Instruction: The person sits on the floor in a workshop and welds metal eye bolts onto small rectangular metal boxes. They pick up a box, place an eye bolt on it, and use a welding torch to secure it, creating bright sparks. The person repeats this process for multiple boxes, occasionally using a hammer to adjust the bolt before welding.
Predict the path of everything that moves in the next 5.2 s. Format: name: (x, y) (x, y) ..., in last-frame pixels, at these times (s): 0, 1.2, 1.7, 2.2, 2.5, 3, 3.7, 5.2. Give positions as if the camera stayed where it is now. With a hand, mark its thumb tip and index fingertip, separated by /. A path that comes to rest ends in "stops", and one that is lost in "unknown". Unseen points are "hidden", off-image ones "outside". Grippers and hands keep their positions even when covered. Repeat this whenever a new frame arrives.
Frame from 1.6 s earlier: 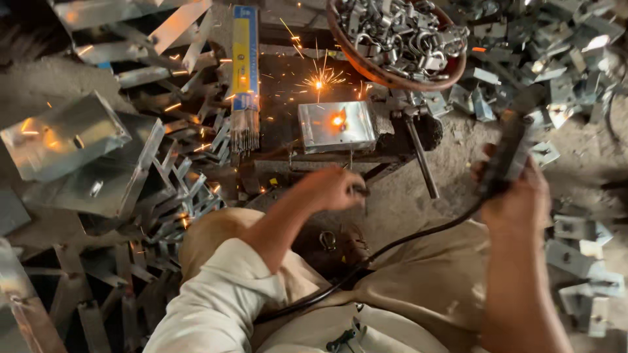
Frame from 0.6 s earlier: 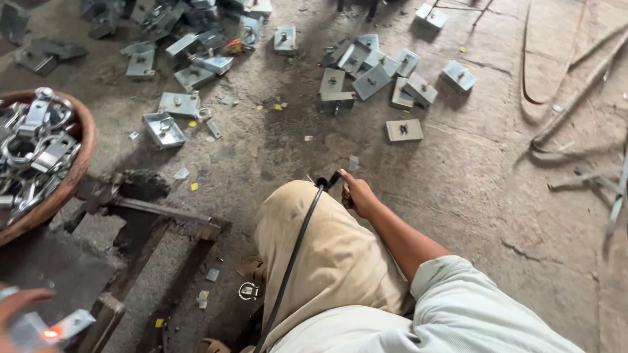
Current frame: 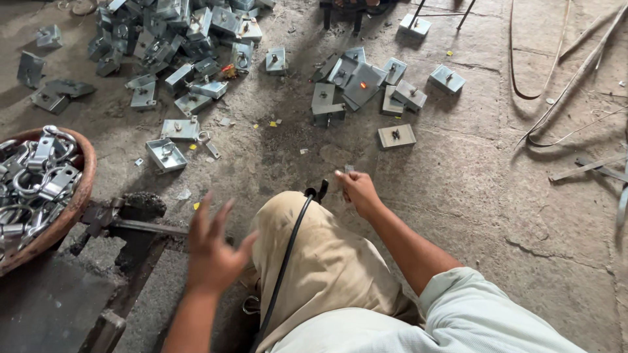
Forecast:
rectangular galvanized metal box: hidden outside outside outside outside (120, 323) outside outside
steel eye ring with flat tab: hidden hidden hidden hidden hidden hidden (68, 281) (91, 344)
metal-handled hammer: (139, 225) (139, 225) (139, 225) (139, 225) (139, 225) (139, 225) (139, 225) (53, 339)
left hand: (257, 236)/(231, 201) outside outside outside outside (81, 209)/(80, 196) (35, 283)/(40, 284) (63, 338)/(67, 335)
right hand: (338, 172)/(345, 186) (174, 238)/(171, 227) (164, 271)/(159, 263) (154, 301)/(146, 292) (158, 308)/(152, 294) (157, 320)/(142, 305) (132, 302)/(118, 259) (122, 331)/(118, 319)

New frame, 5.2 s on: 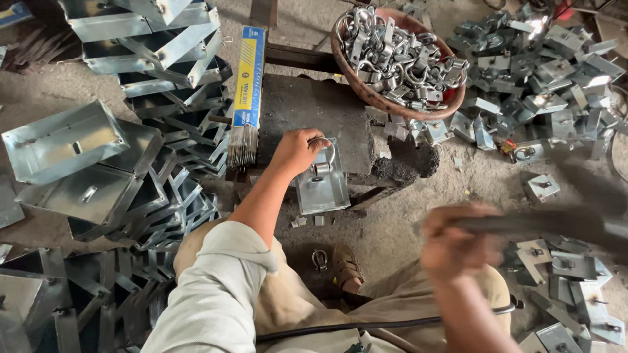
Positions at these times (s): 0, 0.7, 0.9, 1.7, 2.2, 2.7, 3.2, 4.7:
rectangular galvanized metal box: (322, 180) (313, 183) (319, 179) (316, 154) (323, 152) (323, 149) (324, 142) (324, 142)
black welding electrode holder with cable: (515, 304) (515, 304) (515, 304) (515, 304) (511, 263) (429, 187) (381, 184) (369, 181)
steel eye ring with flat tab: (323, 160) (306, 170) (314, 160) (310, 145) (314, 141) (312, 140) (311, 139) hidden
metal-handled hammer: (530, 224) (403, 173) (405, 173) (441, 174) stops
left hand: (327, 141)/(326, 141) (304, 155)/(300, 145) (309, 145)/(305, 141) (315, 140)/(311, 135) (312, 137)/(312, 130) (307, 136)/(308, 133) stops
right hand: (462, 232)/(449, 217) (414, 199)/(423, 187) (407, 202)/(414, 186) (488, 262)/(504, 258) (511, 262)/(514, 250) (439, 182)/(425, 178) (368, 198)/(381, 177) (355, 202)/(368, 177)

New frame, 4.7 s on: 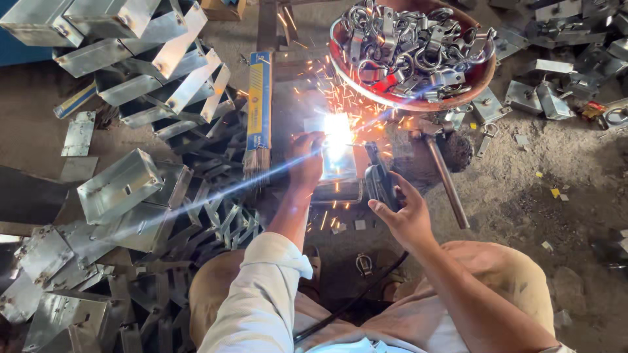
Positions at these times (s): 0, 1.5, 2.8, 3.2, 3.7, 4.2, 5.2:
black welding electrode holder with cable: (380, 181) (384, 186) (387, 182) (383, 185) (379, 187) (382, 182) (399, 164)
right hand: (372, 204)/(387, 175) (371, 202)/(390, 174) (374, 200)/(393, 171) (368, 206)/(389, 174) (367, 208)/(385, 177) (367, 204)/(389, 173) (391, 184)/(403, 159)

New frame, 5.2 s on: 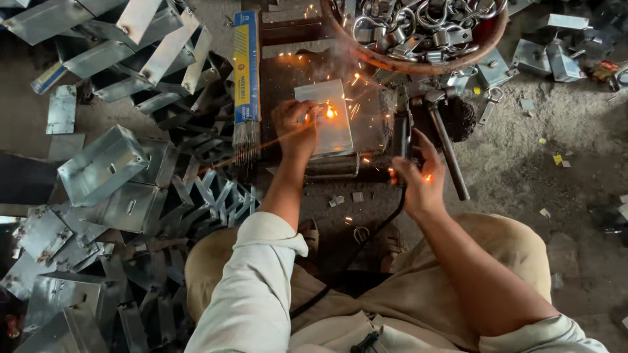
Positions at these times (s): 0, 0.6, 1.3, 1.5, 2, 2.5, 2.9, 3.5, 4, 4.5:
rectangular galvanized metal box: (325, 118) (325, 118) (312, 134) (325, 135) (332, 142) (335, 136) (334, 134) (336, 133) (338, 132) (331, 131)
black welding electrode holder with cable: (402, 139) (420, 145) (450, 156) (445, 157) (416, 158) (392, 166) (390, 166) (385, 165) (385, 167) (417, 148)
steel eye ring with flat tab: (324, 112) (320, 117) (315, 152) (323, 152) (330, 138) (334, 132) hidden hidden hidden (332, 129)
left hand: (315, 109)/(313, 105) (347, 152)/(296, 136) (286, 174)/(344, 168) (290, 172)/(343, 161) (302, 173)/(293, 118) (305, 171)/(295, 116) (305, 167)/(297, 112) (304, 164)/(296, 112) (306, 163)/(297, 109) (306, 150)/(283, 100)
right hand: (396, 159)/(410, 131) (430, 149)/(410, 148) (456, 152)/(446, 156) (448, 156)/(441, 158) (408, 175)/(424, 151) (381, 188)/(397, 157) (382, 184)/(393, 156) (382, 183)/(389, 162) (377, 185)/(393, 159) (417, 169)/(416, 146)

